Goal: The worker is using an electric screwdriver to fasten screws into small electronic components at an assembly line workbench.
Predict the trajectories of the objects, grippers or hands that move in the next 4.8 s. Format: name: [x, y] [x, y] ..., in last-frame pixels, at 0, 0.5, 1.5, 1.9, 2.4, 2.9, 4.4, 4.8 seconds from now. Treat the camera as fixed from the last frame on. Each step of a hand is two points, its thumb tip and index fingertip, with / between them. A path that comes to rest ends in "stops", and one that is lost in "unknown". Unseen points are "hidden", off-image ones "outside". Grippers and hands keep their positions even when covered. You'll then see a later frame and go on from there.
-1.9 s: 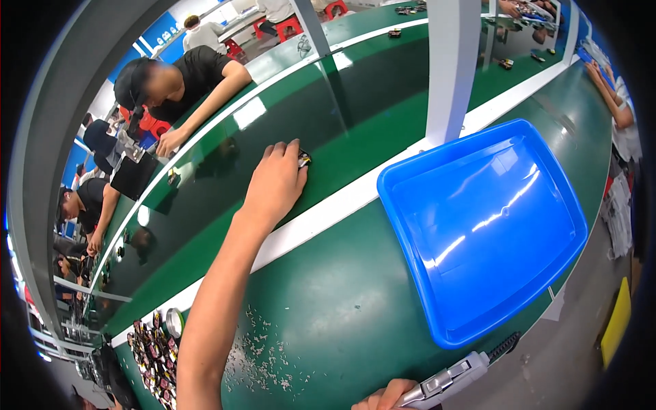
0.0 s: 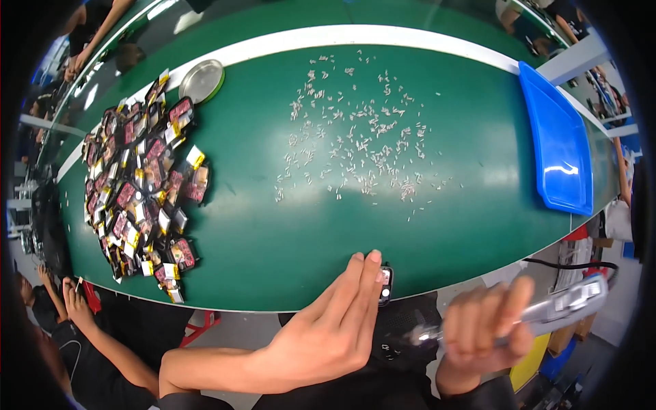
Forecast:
grey electric screwdriver: [528, 315] [531, 267] [545, 265] [534, 268] [529, 261] [528, 262] [540, 315] [544, 314]
left hand: [352, 307]/[367, 278] [357, 306]/[367, 280] [355, 297]/[371, 264] [77, 207]/[72, 193] [249, 171]/[253, 147] [261, 174]/[274, 153] [393, 333]/[401, 333] [401, 320]/[401, 323]
right hand: [523, 323]/[506, 325] [548, 261]/[522, 266] [485, 300]/[475, 277] [525, 262]/[516, 254] [513, 260]/[506, 255] [514, 264]/[506, 262] [568, 307]/[565, 301] [557, 305]/[551, 299]

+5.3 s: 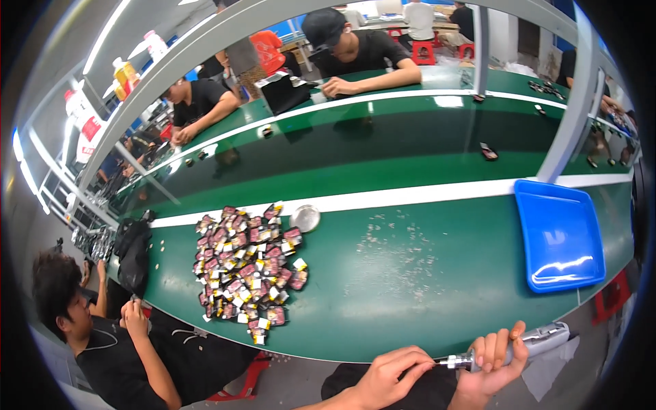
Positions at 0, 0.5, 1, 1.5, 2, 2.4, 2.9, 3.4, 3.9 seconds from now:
grey electric screwdriver: [515, 347] [514, 328] [526, 315] [512, 322] [500, 332] [483, 342] [482, 349] [478, 352] [451, 372]
small black and pink component: [488, 152] [488, 152] [477, 156] [464, 160] [428, 244] [369, 334] [372, 337] [383, 342] [410, 349]
left hand: [427, 365]/[428, 362] [449, 214]/[451, 211] [475, 165]/[469, 148] [462, 170]/[464, 156] [371, 357]/[383, 346] [366, 349]/[369, 337] [360, 348]/[369, 329] [365, 351]/[375, 337] [392, 363]/[402, 349]
right hand: [521, 334]/[515, 335] [504, 317]/[497, 318] [494, 323]/[487, 322] [500, 322]/[492, 323] [503, 321]/[496, 323] [483, 332]/[477, 334] [480, 342]/[472, 344] [475, 349]/[468, 350] [427, 372]/[423, 368]

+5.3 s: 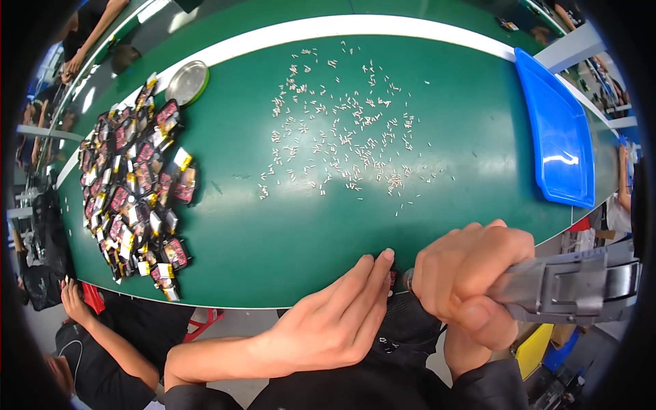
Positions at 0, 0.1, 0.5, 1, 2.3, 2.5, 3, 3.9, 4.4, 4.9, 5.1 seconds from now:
grey electric screwdriver: [533, 285] [528, 284] [545, 268] [506, 243] [515, 250] [515, 251] [528, 308] [518, 296] [528, 240] [521, 239] [519, 226]
small black and pink component: [392, 279] [390, 275] [280, 253] hidden hidden hidden hidden hidden hidden hidden hidden
small black and pink component: [507, 25] [507, 25] [507, 25] [507, 25] [507, 25] [507, 25] [507, 25] [507, 25] [507, 25] outside outside
left hand: [361, 303]/[370, 275] [361, 302]/[369, 275] [259, 288]/[263, 261] [118, 186]/[109, 161] [228, 133]/[223, 136] [261, 194]/[264, 198] [371, 325]/[375, 326] [393, 315]/[387, 315] [415, 146]/[382, 175] [426, 13]/outside [414, 7]/outside
right hand: [460, 314]/[471, 295] [454, 306]/[464, 291] [533, 273]/[522, 262] [490, 241]/[483, 238] [492, 255]/[485, 252] [498, 253]/[493, 250] [558, 294]/[549, 292] [545, 278]/[537, 279] [523, 230]/[515, 229] [501, 236]/[493, 234] [498, 231]/[490, 229]

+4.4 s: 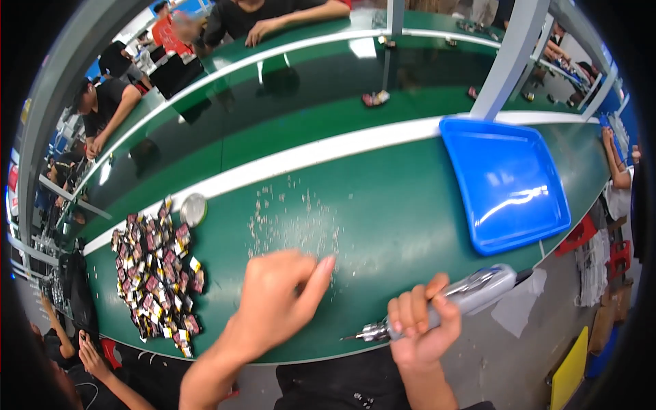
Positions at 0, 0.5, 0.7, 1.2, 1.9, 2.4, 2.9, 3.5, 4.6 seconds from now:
grey electric screwdriver: [451, 302] [451, 301] [448, 291] [444, 306] [375, 362] [378, 357] [400, 338] [374, 321] [420, 315]
small black and pink component: [375, 98] [372, 101] [368, 100] [318, 263] [317, 346] [319, 343] [322, 344] [324, 345] hidden
left hand: [327, 254]/[310, 275] [369, 112]/[356, 99] [360, 108]/[357, 94] [283, 283]/[312, 246] [307, 360]/[316, 336] [306, 358]/[315, 341] [306, 363]/[315, 344] [310, 361]/[316, 345] [119, 281]/[110, 267]
right hand: [444, 295]/[435, 296] [422, 304]/[415, 304] [419, 300]/[412, 300] [425, 305]/[417, 306] [353, 368]/[347, 366] [349, 363]/[343, 361] [401, 345]/[394, 344] [371, 323]/[376, 326] [403, 318]/[399, 319]

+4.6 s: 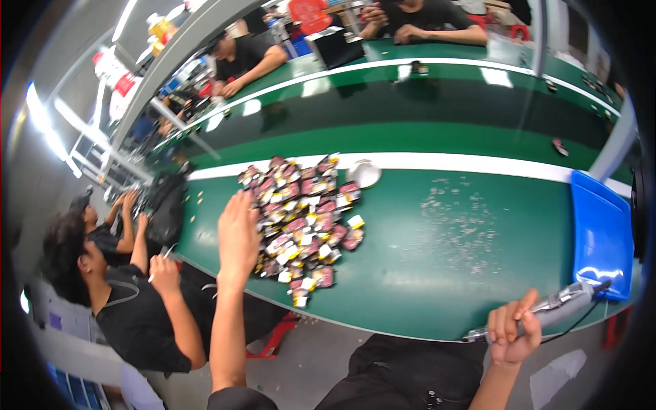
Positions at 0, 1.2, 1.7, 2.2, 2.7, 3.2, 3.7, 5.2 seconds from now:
grey electric screwdriver: [538, 314] [538, 318] [545, 319] [541, 341] [544, 336] [547, 312] [560, 306] [494, 347]
small black and pink component: [560, 147] [560, 147] [560, 147] [560, 147] [560, 147] [560, 147] [511, 148] [451, 320]
left hand: [252, 213]/[247, 195] [419, 218]/[418, 213] [434, 298]/[433, 299] [454, 344]/[458, 354] [466, 341]/[466, 345] [498, 206]/[494, 208] [513, 143]/[511, 140] [434, 336]/[449, 316]
right hand: [527, 313]/[522, 315] [528, 313]/[521, 317] [543, 307]/[536, 310] [568, 326]/[559, 331] [568, 323]/[558, 328] [544, 303]/[535, 306] [540, 309]/[533, 313] [467, 343]/[462, 345]

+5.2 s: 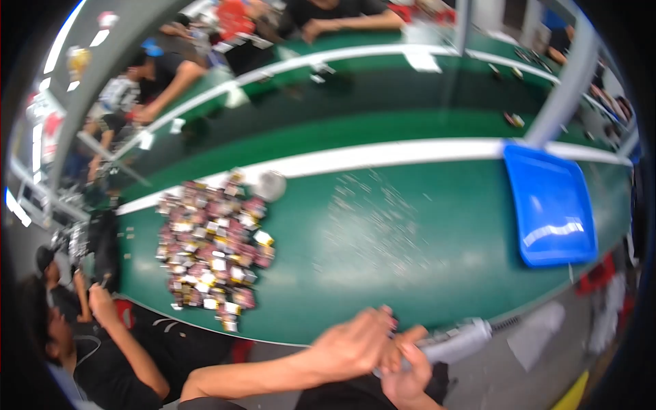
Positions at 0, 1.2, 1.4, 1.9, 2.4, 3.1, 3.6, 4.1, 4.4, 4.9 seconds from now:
grey electric screwdriver: [441, 343] [465, 300] [462, 303] [468, 298] [486, 301] [492, 300] [482, 303] [488, 331] [478, 335] [490, 341]
left hand: [373, 341]/[383, 320] [376, 343]/[381, 326] [374, 347]/[382, 328] [374, 347]/[382, 323] [189, 238]/[184, 220] [321, 237]/[320, 235] [335, 314]/[338, 306] [375, 344]/[381, 351] [372, 347]/[381, 359] [389, 347]/[392, 357]
right hand: [409, 344]/[404, 346] [466, 298]/[461, 304] [429, 309]/[440, 312] [433, 317]/[431, 311] [479, 296]/[470, 299] [477, 300]/[472, 303] [460, 298]/[452, 302] [515, 313]/[505, 316] [507, 317]/[495, 322] [513, 324]/[501, 329]

